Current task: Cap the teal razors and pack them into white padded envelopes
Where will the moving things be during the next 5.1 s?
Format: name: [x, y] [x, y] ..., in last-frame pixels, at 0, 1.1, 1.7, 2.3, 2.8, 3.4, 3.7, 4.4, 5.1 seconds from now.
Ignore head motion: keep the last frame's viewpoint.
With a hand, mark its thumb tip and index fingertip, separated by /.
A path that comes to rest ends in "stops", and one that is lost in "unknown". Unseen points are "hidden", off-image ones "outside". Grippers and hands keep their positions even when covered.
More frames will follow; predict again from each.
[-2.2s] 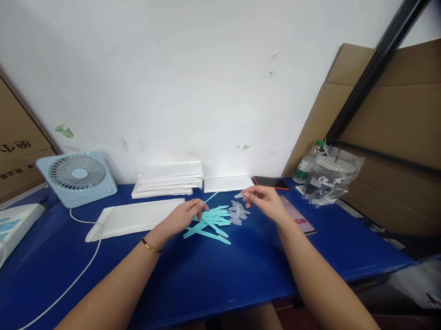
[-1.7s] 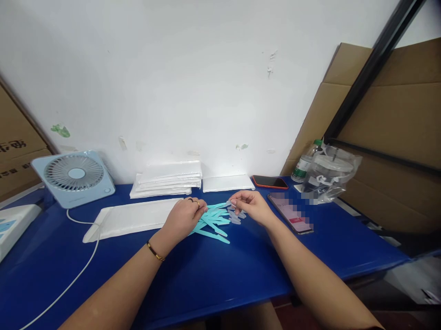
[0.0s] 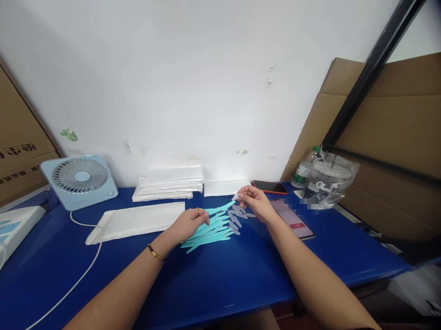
teal razor: [220, 209] [215, 210] [211, 201] [211, 201] [211, 201] [211, 201] [211, 201] [211, 201] hidden
clear razor cap: [236, 197] [228, 206] hidden hidden hidden hidden hidden hidden hidden
clear razor cap: hidden hidden [238, 216] [233, 211] [226, 210] hidden hidden hidden hidden
left hand: [210, 213]/[208, 226] [207, 212]/[206, 224] [203, 222]/[202, 225] [206, 223]/[202, 227] [206, 214]/[204, 216] [207, 219]/[203, 225] [208, 222]/[204, 225] [209, 216]/[207, 214] [203, 219]/[200, 223]
right hand: [240, 195]/[239, 195] [231, 205]/[230, 204] [237, 218]/[240, 217] [235, 215]/[236, 214] [228, 214]/[225, 213] [237, 215]/[234, 217] [236, 213]/[233, 214] [225, 212]/[223, 212] [236, 218]/[236, 218]

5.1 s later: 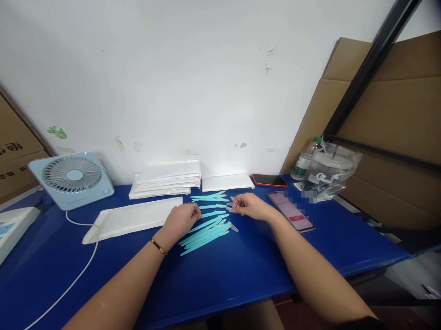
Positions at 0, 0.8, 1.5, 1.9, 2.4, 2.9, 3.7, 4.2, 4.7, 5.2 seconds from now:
teal razor: hidden hidden [212, 220] [214, 217] [215, 215] [214, 210] hidden hidden hidden hidden
teal razor: hidden hidden hidden hidden hidden [210, 228] [215, 211] stops
clear razor cap: [234, 227] [234, 227] [234, 227] [234, 227] [234, 227] [234, 227] [230, 210] [230, 209] [227, 209] hidden
left hand: [200, 215]/[198, 219] [203, 211]/[200, 215] [205, 213]/[203, 210] [203, 218]/[200, 221] [205, 215]/[203, 218] [213, 233]/[208, 227] [205, 211]/[202, 222] [205, 211]/[202, 222] [203, 216]/[201, 213] [200, 226]/[200, 228]
right hand: [234, 213]/[234, 213] [232, 206]/[232, 206] [234, 198]/[232, 199] [241, 211]/[239, 212] [233, 214]/[231, 215] [234, 222]/[232, 219] [238, 211]/[238, 214] [238, 209]/[237, 215] [233, 207]/[230, 209] [238, 206]/[235, 205]

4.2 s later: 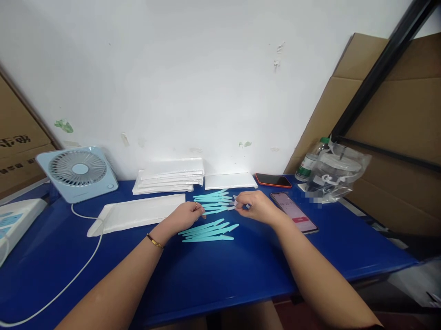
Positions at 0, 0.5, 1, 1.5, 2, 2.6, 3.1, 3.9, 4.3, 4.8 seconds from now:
teal razor: hidden hidden [211, 221] [215, 210] [215, 205] hidden hidden hidden hidden hidden
teal razor: hidden hidden hidden hidden hidden hidden hidden [222, 231] [216, 208] [216, 207]
clear razor cap: hidden hidden [236, 204] [228, 208] [222, 203] hidden hidden hidden hidden hidden
clear razor cap: hidden hidden hidden hidden hidden [247, 205] [229, 212] hidden hidden hidden
clear razor cap: hidden hidden hidden hidden hidden hidden hidden [246, 201] [237, 202] [229, 203]
left hand: [207, 209]/[204, 219] [205, 214]/[202, 211] [202, 223]/[202, 225] [201, 216]/[202, 220] [207, 207]/[209, 207] [202, 225]/[205, 226] [205, 219]/[208, 221] [216, 232]/[215, 235] [208, 212]/[208, 217] [207, 209]/[208, 214]
right hand: [240, 208]/[240, 214] [235, 206]/[233, 207] [240, 205]/[237, 204] [237, 211]/[232, 211] [228, 206]/[223, 206] [251, 210]/[247, 210] [232, 214]/[228, 214] [246, 202]/[245, 201] [239, 203]/[237, 203] [232, 207]/[229, 207]

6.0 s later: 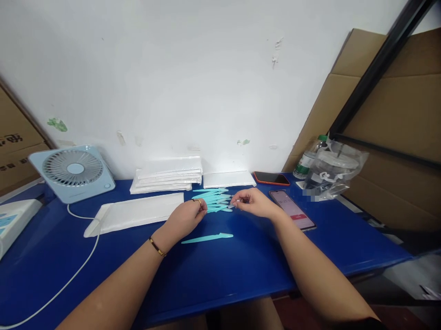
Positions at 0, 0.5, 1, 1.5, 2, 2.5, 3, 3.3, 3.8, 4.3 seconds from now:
bunch of teal razors: hidden hidden hidden [216, 199] [215, 201] [222, 207] [229, 191] [223, 211] [231, 213] [248, 214]
teal razor: [207, 238] [207, 238] [217, 218] [217, 200] hidden hidden hidden hidden hidden hidden
clear razor cap: hidden hidden [238, 197] [228, 193] hidden hidden hidden hidden hidden hidden
left hand: [205, 210]/[206, 214] [209, 210]/[210, 204] [213, 221]/[211, 223] [211, 207]/[208, 209] [214, 217]/[208, 192] [215, 213]/[215, 206] [229, 202]/[228, 201] [238, 211]/[233, 216] [248, 234]/[236, 229] [253, 260]/[236, 244]
right hand: [236, 204]/[232, 205] [235, 194]/[231, 191] [240, 197]/[238, 195] [232, 191]/[231, 191] [224, 212]/[223, 198] [228, 213]/[222, 201] [228, 199]/[221, 180] [207, 193]/[211, 202] [220, 222]/[221, 216] [246, 230]/[238, 216]

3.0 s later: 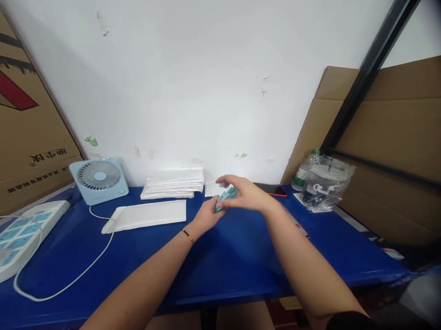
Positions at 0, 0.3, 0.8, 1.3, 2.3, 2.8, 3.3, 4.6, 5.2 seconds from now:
white padded envelope: [146, 215] [146, 215] [146, 215] [146, 215] [203, 232] [209, 217] [210, 203] [205, 204] [211, 208]
bunch of teal razors: [225, 198] [219, 215] [225, 217] [238, 217] [231, 215] [235, 209] [234, 209] [245, 197] [248, 193]
left hand: [225, 208]/[224, 207] [233, 216]/[228, 221] [239, 235]/[229, 232] [240, 255]/[228, 243] [210, 257]/[222, 258] [178, 197]/[193, 195] [218, 215]/[200, 183] [207, 211]/[209, 199] [217, 215]/[218, 206]
right hand: [221, 202]/[216, 187] [204, 197]/[208, 206] [214, 222]/[216, 218] [233, 226]/[229, 218] [216, 212]/[218, 213] [222, 209]/[225, 206] [223, 198]/[227, 200] [236, 190]/[241, 192] [244, 183]/[239, 187]

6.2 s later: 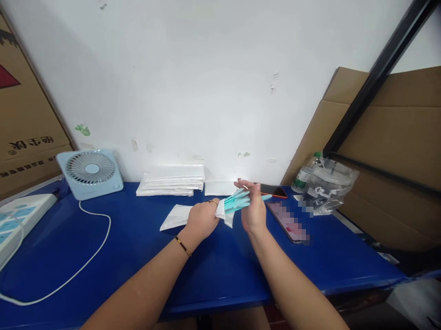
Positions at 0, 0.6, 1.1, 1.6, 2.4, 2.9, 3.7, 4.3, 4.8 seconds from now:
white padded envelope: [195, 215] [196, 216] [194, 216] [208, 246] [205, 245] [202, 246] stops
bunch of teal razors: [236, 202] [230, 208] [222, 219] [220, 274] [212, 278] hidden hidden hidden hidden
left hand: [218, 209]/[218, 208] [222, 216]/[222, 214] [223, 224]/[224, 219] [202, 279]/[216, 239] [204, 313]/[215, 305] [203, 314]/[214, 308] [201, 311]/[213, 307] [201, 308]/[208, 286] [194, 277]/[196, 279]
right hand: [260, 185]/[242, 183] [237, 196]/[229, 182] [228, 212]/[217, 201] [239, 277]/[231, 273] [229, 278]/[219, 258] [204, 286]/[199, 247] [222, 270]/[209, 248] [230, 283]/[219, 272] [230, 275]/[227, 272]

